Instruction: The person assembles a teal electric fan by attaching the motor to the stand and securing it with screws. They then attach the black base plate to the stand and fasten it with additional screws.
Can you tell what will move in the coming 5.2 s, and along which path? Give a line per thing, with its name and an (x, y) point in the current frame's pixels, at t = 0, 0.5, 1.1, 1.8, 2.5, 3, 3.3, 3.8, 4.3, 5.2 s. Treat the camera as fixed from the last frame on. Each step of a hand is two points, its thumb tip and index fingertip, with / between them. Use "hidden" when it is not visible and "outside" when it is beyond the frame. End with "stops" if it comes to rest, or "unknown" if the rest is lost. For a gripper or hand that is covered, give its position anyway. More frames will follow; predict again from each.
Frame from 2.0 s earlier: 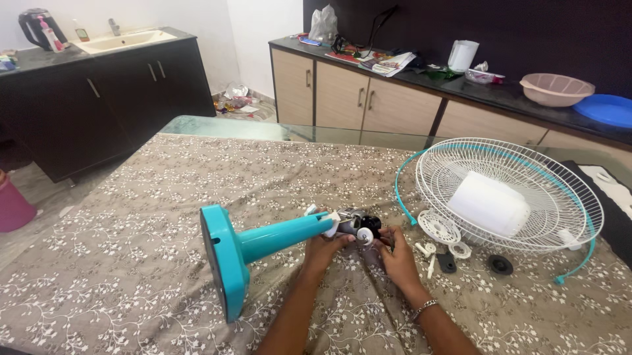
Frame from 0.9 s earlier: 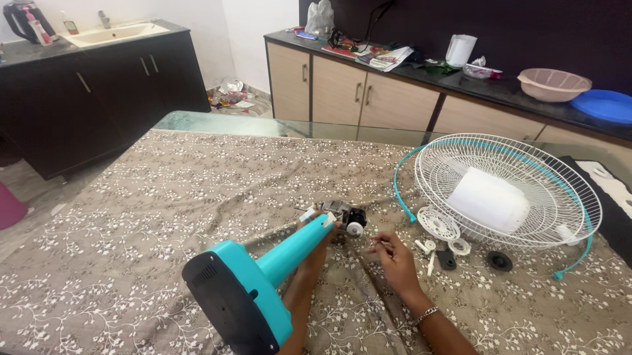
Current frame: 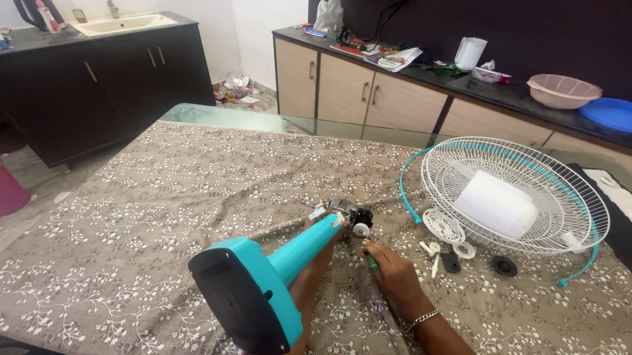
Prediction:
green-handled screwdriver: (370, 258) (368, 259) (368, 258) (370, 246) stops
right hand: (364, 256)/(364, 246) (364, 257)/(363, 246) (367, 257)/(364, 244) (367, 255)/(361, 248) (362, 265)/(358, 257) (355, 271)/(355, 261) (359, 272)/(355, 262) (357, 276)/(353, 268) (357, 276)/(357, 271) (355, 276)/(347, 272)

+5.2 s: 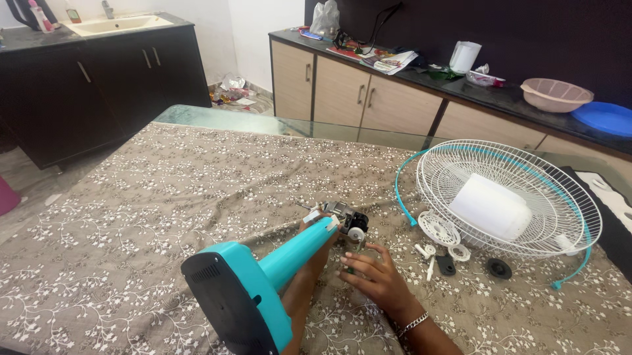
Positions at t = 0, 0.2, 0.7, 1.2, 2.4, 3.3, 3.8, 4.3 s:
teal fan stand with motor: (281, 263) (280, 262) (274, 261) (273, 262) (274, 256) (272, 254) (275, 258) (288, 269)
green-handled screwdriver: (358, 249) (357, 250) hidden hidden hidden hidden hidden (411, 242)
right hand: (348, 278)/(340, 274) (352, 276)/(344, 268) (352, 252)/(370, 250) (353, 246)/(360, 240) (349, 254)/(356, 246) (356, 252)/(365, 246) (351, 246)/(364, 243) (399, 243)/(402, 244)

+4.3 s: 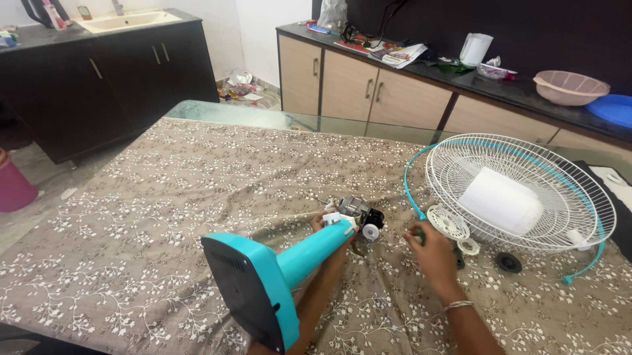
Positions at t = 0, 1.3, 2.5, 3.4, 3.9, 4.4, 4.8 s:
teal fan stand with motor: (296, 260) (278, 216) (302, 216) (293, 213) stops
green-handled screwdriver: (419, 235) (389, 238) (415, 247) (347, 228) (343, 238) (341, 237) (339, 235)
white plastic locking knob: (331, 217) (331, 217) (331, 217) (333, 231) (336, 230) (340, 219) (341, 221)
left hand: (354, 223)/(329, 208) (308, 215)/(318, 208) (325, 226)/(325, 217) (321, 227)/(325, 210) stops
right hand: (407, 236)/(409, 237) (368, 247)/(384, 224) (391, 258)/(419, 257) (327, 235)/(345, 214) (333, 238)/(337, 217) (340, 240)/(332, 226) (340, 243)/(335, 230)

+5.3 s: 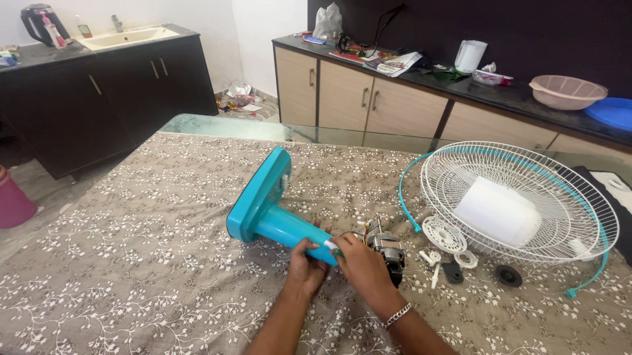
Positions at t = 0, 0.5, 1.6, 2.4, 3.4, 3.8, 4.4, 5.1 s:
green-handled screwdriver: (338, 253) (334, 256) (333, 252) (333, 252) (344, 245) (408, 227) (488, 262) (465, 266)
white plastic locking knob: (330, 245) hidden hidden hidden (341, 231) (395, 219) (472, 263) (473, 278)
left hand: (314, 247)/(319, 220) (315, 245)/(320, 219) (315, 246)/(320, 220) (316, 247)/(320, 221) (316, 247)/(317, 222) (318, 242)/(320, 224) (321, 237)/(322, 232) (330, 241)/(332, 234)
right hand: (334, 255)/(334, 242) (329, 260)/(330, 251) (344, 257)/(331, 246) (343, 255)/(332, 250) (345, 248)/(336, 242) (397, 231)/(391, 215) (469, 266)/(471, 260) (439, 272)/(455, 250)

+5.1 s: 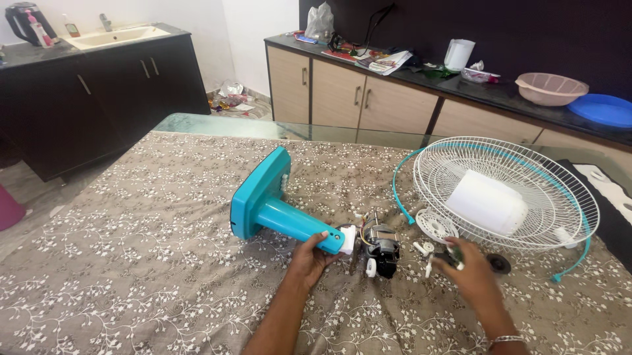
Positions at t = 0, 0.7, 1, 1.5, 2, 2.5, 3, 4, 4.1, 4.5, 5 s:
green-handled screwdriver: (453, 254) (392, 255) (388, 263) (390, 257) (390, 257) (396, 256) (402, 255) (411, 219) (392, 216) (363, 209) (363, 213)
left hand: (325, 233)/(326, 227) (333, 232)/(314, 218) (324, 240)/(314, 219) (322, 231)/(319, 216) (311, 227)/(311, 219) (314, 233)/(313, 215) (321, 223)/(300, 211) (320, 215)/(317, 214) stops
right hand: (428, 260)/(443, 239) (371, 281)/(382, 253) (368, 286)/(387, 247) (376, 282)/(371, 255) (374, 284)/(377, 255) (375, 288)/(381, 250) (384, 283)/(387, 251) (410, 221)/(403, 217) (394, 217)/(389, 212) (364, 209)/(363, 203) (362, 216)/(362, 209)

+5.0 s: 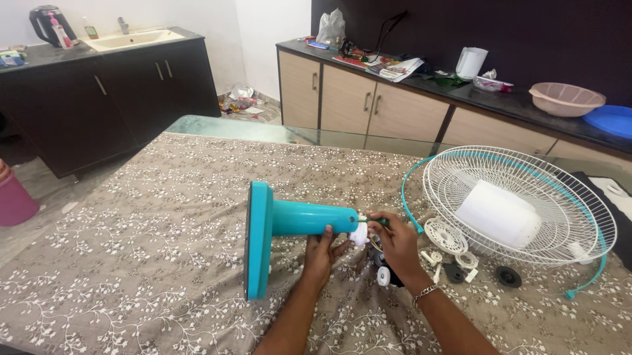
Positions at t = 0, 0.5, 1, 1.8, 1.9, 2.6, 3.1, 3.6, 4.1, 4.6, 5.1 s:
green-handled screwdriver: (373, 221) (371, 230) (369, 232) (372, 234) (372, 236) (371, 250) stops
left hand: (328, 226)/(327, 218) (330, 229)/(334, 222) (328, 230)/(339, 225) (327, 221)/(330, 217) (329, 220)/(331, 215) (341, 230)/(336, 224) (337, 229)/(336, 224) (357, 347)/(355, 324) (360, 309)/(353, 284) (361, 302)/(349, 275) (364, 301)/(348, 270)
right hand: (372, 224)/(372, 216) (369, 236)/(375, 225) (368, 238)/(375, 232) (375, 238)/(382, 244) (373, 243)/(382, 255) (368, 255)/(364, 243) (367, 258)/(365, 250) (367, 249)/(365, 246) stops

